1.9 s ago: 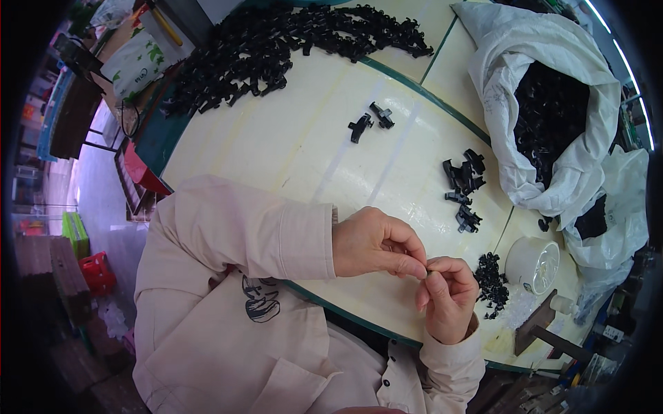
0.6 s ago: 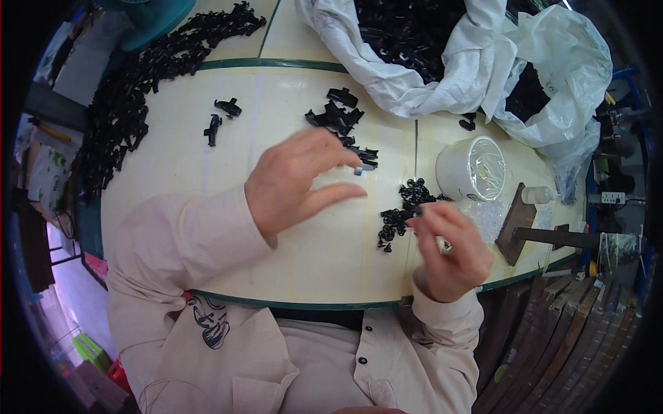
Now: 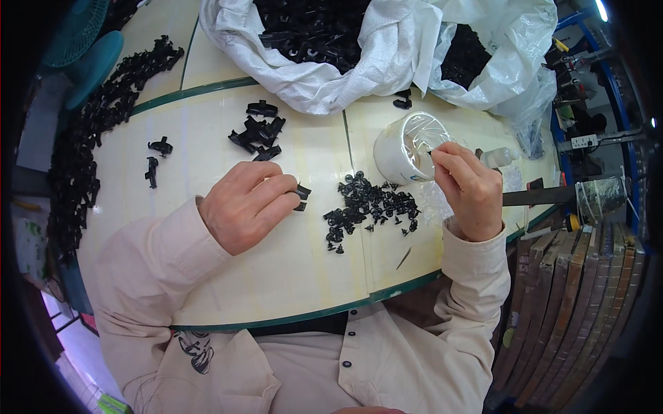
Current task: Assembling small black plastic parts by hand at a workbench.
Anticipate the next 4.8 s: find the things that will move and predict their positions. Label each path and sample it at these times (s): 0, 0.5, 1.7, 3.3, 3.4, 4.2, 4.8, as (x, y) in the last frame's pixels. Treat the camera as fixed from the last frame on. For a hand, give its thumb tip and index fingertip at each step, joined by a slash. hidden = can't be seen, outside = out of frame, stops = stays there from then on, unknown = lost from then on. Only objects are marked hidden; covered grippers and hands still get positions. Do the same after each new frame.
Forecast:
black plastic cross-shaped clip: (300, 193) (275, 180) (230, 222) (261, 246) (262, 246) (206, 208) (168, 185)
small black plastic pin: (430, 153) hidden hidden (264, 234) (264, 234) hidden hidden
left hand: (273, 211)/(288, 195) (256, 201)/(277, 189) (234, 235)/(243, 199) (254, 245)/(271, 220) (254, 245)/(271, 220) (198, 210)/(205, 193) (252, 242)/(266, 225)
right hand: (436, 163)/(440, 157) (380, 205)/(384, 188) (265, 259)/(256, 246) (284, 247)/(269, 234) (284, 247)/(270, 234) (343, 201)/(343, 180) (313, 229)/(303, 222)

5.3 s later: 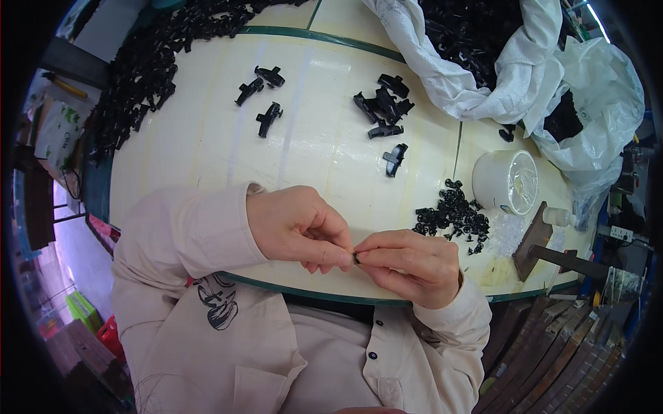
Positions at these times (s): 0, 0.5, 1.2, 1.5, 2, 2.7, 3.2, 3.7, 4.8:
black plastic cross-shaped clip: (395, 159) (395, 159) (395, 159) (387, 160) (404, 196) (354, 216) (354, 221) (352, 220) (269, 116)
small black plastic pin: (355, 258) (352, 270) (480, 238) (518, 196) (537, 210) (376, 219) (369, 216) (365, 214) hidden
left hand: (346, 263)/(345, 270) (341, 270)/(340, 278) (399, 202)/(411, 191) (380, 155)/(404, 145) (379, 192)/(400, 183) (351, 205)/(367, 202) (350, 210)/(363, 205) (349, 209)/(361, 204) (265, 110)/(264, 105)
right hand: (370, 267)/(365, 255) (365, 275)/(362, 267) (483, 245)/(492, 238) (520, 207)/(527, 204) (528, 224)/(539, 216) (384, 229)/(389, 218) (376, 228)/(380, 215) (373, 228)/(377, 214) (432, 220)/(438, 206)

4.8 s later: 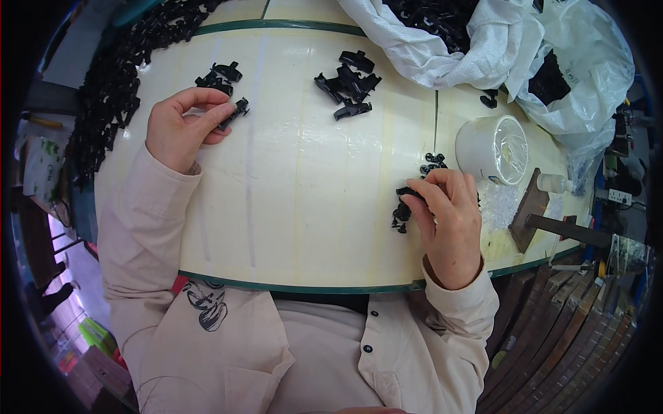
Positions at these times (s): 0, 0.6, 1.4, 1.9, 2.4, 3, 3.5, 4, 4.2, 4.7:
short black plastic strip: hidden (374, 178) (377, 166) (375, 182) (377, 170) hidden hidden (533, 182) (540, 192) (560, 226)
left hand: (228, 108)/(228, 102) (340, 202)/(352, 172) (364, 171)/(360, 162) (374, 197)/(384, 160) (365, 181)/(383, 133) (354, 214)/(351, 216) (387, 181)/(387, 174) (538, 186)/(532, 182) (530, 185)/(521, 184) (554, 219)/(545, 198)
right hand: (416, 199)/(420, 183) (390, 180)/(389, 168) (388, 178)/(394, 161) (391, 189)/(397, 175) (391, 188)/(392, 165) (440, 171)/(447, 159) (396, 198)/(404, 193) (395, 186)/(397, 166) (398, 178)/(400, 162) (372, 171)/(369, 159)

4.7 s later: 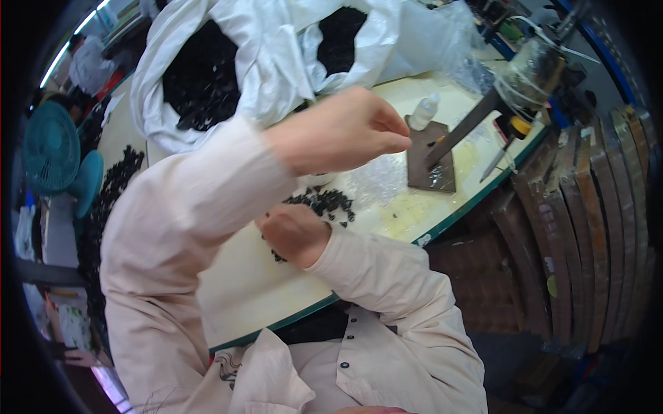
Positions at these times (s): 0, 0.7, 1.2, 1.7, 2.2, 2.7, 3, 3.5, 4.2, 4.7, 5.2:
black plastic cross-shaped clip: (215, 204) (215, 204) (215, 204) (215, 204) (215, 204) (215, 204) (215, 204) (223, 208) (246, 262) (235, 264) (237, 267)
small black plastic pin: hidden (261, 235) (256, 236) (260, 244) (249, 248) (341, 147) (350, 143) (269, 208) (239, 247) (236, 252) (234, 258)
left hand: (405, 147)/(397, 138) (253, 244)/(264, 235) (249, 239)/(260, 247) (240, 267)/(240, 243) (233, 268)/(236, 248) (198, 215)/(190, 199) (199, 212)/(195, 205) (222, 220)/(214, 214) (235, 261)/(252, 243) (229, 264)/(241, 249) (230, 268)/(242, 252)
right hand: (271, 230)/(265, 223) (277, 221)/(261, 196) (264, 241)/(249, 227) (264, 243)/(257, 237) (256, 249)/(251, 246) (351, 153)/(347, 146) (361, 152)/(354, 142) (279, 218)/(269, 207) (249, 255)/(238, 244) (251, 260)/(236, 248) (251, 262)/(234, 254)

